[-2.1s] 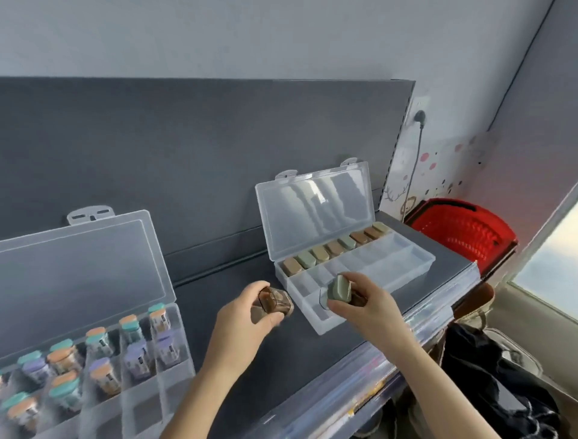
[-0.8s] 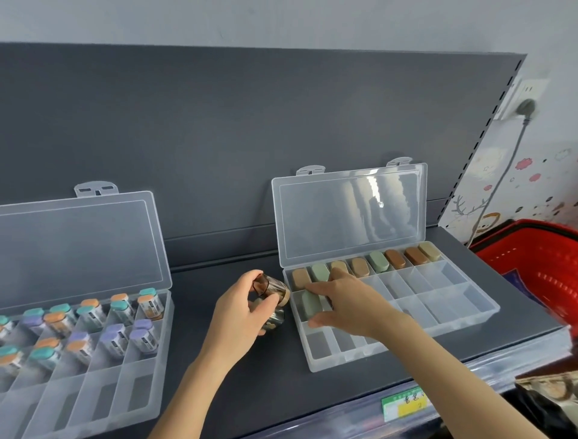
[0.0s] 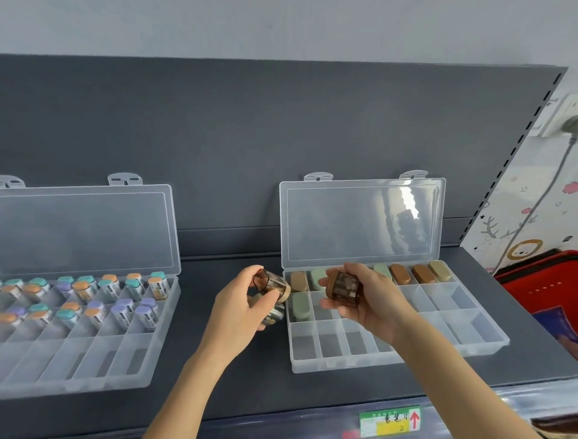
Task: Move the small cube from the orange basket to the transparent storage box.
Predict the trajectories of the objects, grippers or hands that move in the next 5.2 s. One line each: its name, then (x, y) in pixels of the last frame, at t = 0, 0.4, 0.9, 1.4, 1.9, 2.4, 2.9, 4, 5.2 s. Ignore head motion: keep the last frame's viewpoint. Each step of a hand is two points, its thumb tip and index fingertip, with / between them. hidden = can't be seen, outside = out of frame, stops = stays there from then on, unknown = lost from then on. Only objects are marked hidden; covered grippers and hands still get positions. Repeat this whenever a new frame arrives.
dark brown small cube: (344, 287) (337, 288) (332, 299) (325, 310) (325, 310) (325, 310) (325, 310) (325, 310) hidden
tan-capped small cube: (273, 284) (278, 283) (276, 285) (293, 282) (329, 276) (380, 291) (374, 302) (374, 301) hidden
green-capped small cube: (273, 312) (279, 310) (276, 313) (291, 314) (313, 302) (326, 285) (339, 287) (353, 305) hidden
left hand: (273, 293)/(265, 265) (280, 290)/(271, 262) (278, 294)/(271, 266) (293, 292)/(290, 263) (322, 283)/(319, 253) (345, 300)/(333, 267) (361, 301)/(351, 269) (353, 313)/(336, 261) outside
right hand: (342, 266)/(327, 274) (328, 280)/(335, 275) (326, 305)/(320, 279) (315, 289)/(313, 267) (338, 283)/(334, 267) (376, 295)/(371, 272) (373, 303)/(364, 283) (382, 298)/(369, 291) outside

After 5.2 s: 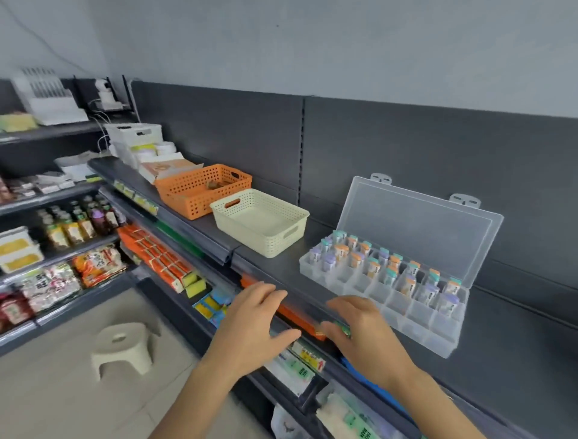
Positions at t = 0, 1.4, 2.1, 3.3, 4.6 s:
tan-capped small cube: hidden hidden hidden (203, 158) (190, 152)
dark brown small cube: hidden (192, 173) (209, 181) (192, 168) (183, 162)
tan-capped small cube: hidden hidden hidden (201, 167) (200, 184)
left hand: (302, 326)/(288, 282) (169, 180)/(174, 166) (210, 184)/(219, 171) (202, 161)/(203, 159) (188, 153)/(193, 156)
right hand: (322, 320)/(324, 295) (194, 177)/(197, 174) (213, 171)/(216, 168) (215, 170)/(219, 166) (199, 191)/(210, 188)

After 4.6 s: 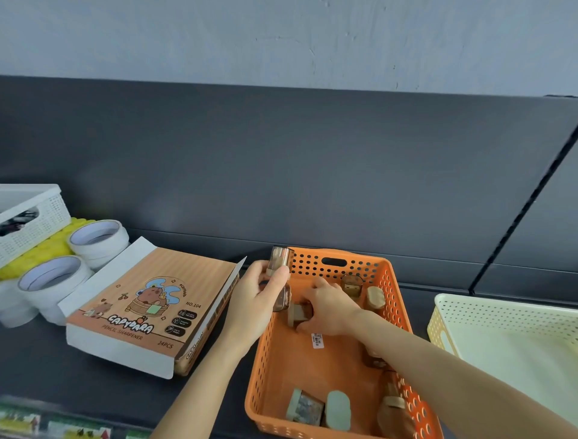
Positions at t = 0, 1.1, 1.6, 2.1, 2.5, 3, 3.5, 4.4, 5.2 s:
tan-capped small cube: (279, 261) (424, 278) outside outside hidden outside outside outside outside
dark brown small cube: (280, 297) (430, 329) outside outside hidden outside outside hidden outside
tan-capped small cube: (300, 314) (556, 344) outside hidden hidden hidden hidden outside outside
dark brown small cube: hidden (523, 385) outside hidden hidden hidden outside outside outside
left hand: (284, 268)/(284, 265) (418, 279)/(428, 284) outside outside outside outside outside outside outside
right hand: (296, 327)/(303, 306) (534, 346)/(504, 341) outside unknown

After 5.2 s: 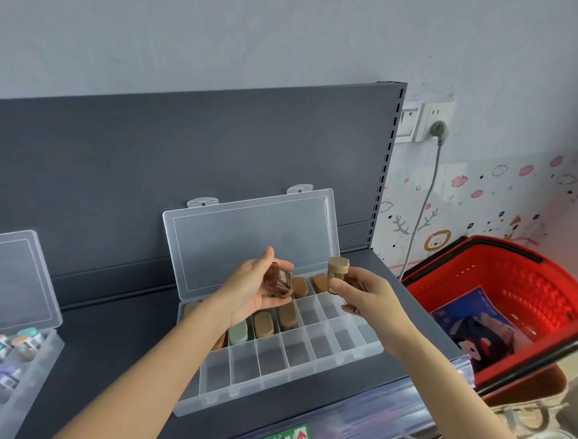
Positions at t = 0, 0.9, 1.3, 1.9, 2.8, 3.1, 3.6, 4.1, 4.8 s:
dark brown small cube: (278, 281) (298, 281) (312, 307) (314, 311) hidden hidden hidden hidden hidden
tan-capped small cube: (338, 272) (346, 274) (353, 273) (349, 277) (331, 291) (330, 302) (331, 306) (292, 314) hidden
dark brown small cube: (354, 285) (363, 286) (370, 286) (369, 289) (364, 281) (355, 291) (355, 300) (314, 310) hidden
left hand: (275, 253)/(293, 269) (309, 293)/(296, 265) (329, 327)/(316, 300) (352, 269)/(356, 251) (342, 296)/(340, 274) (340, 306)/(339, 286) (338, 307)/(338, 288) (285, 305)/(273, 272) outside
right hand: (330, 278)/(329, 271) (339, 278)/(338, 271) (344, 279)/(343, 275) (341, 287)/(340, 281) (354, 284)/(357, 274) (349, 301)/(347, 281) (357, 304)/(347, 294) (319, 292)/(308, 275) outside

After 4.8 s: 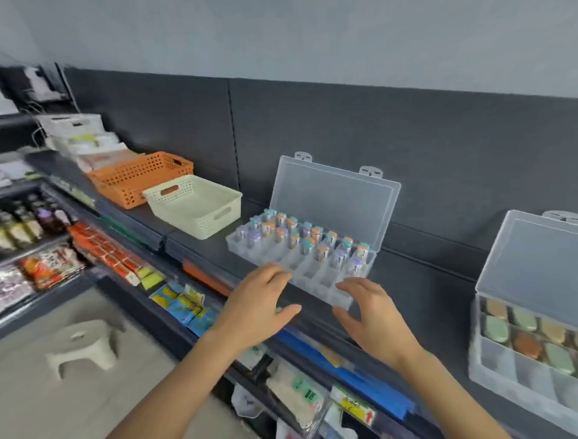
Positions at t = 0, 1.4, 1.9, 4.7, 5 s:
green-capped small cube: hidden hidden (110, 191) (110, 191) (121, 185)
left hand: (302, 301)/(292, 266) (110, 175)/(110, 165) (134, 169)/(145, 159) (118, 149)/(126, 143) (117, 148)/(124, 142)
right hand: (334, 306)/(334, 281) (140, 165)/(143, 160) (150, 158)/(152, 154) unknown

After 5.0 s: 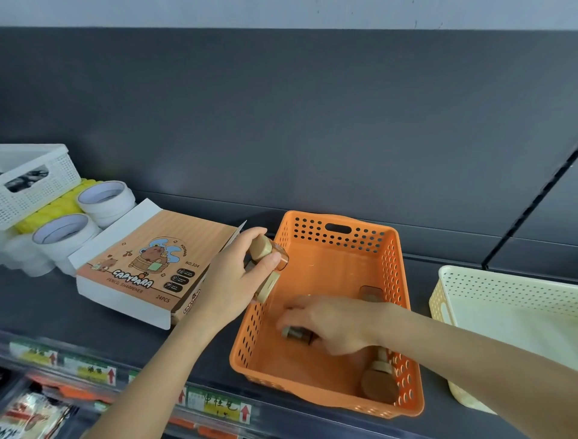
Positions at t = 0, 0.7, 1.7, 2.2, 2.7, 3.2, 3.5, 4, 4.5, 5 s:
tan-capped small cube: (268, 252) (281, 246) outside outside hidden hidden outside outside outside outside
beige-capped small cube: (266, 287) (279, 281) outside outside hidden hidden hidden outside outside outside
green-capped small cube: (298, 333) (329, 258) outside hidden hidden hidden hidden hidden outside outside
green-capped small cube: (325, 345) (339, 298) outside hidden hidden hidden hidden hidden outside outside
left hand: (276, 253)/(269, 226) (289, 248)/(285, 222) outside unknown
right hand: (361, 353)/(321, 333) (318, 266)/(322, 239) outside unknown

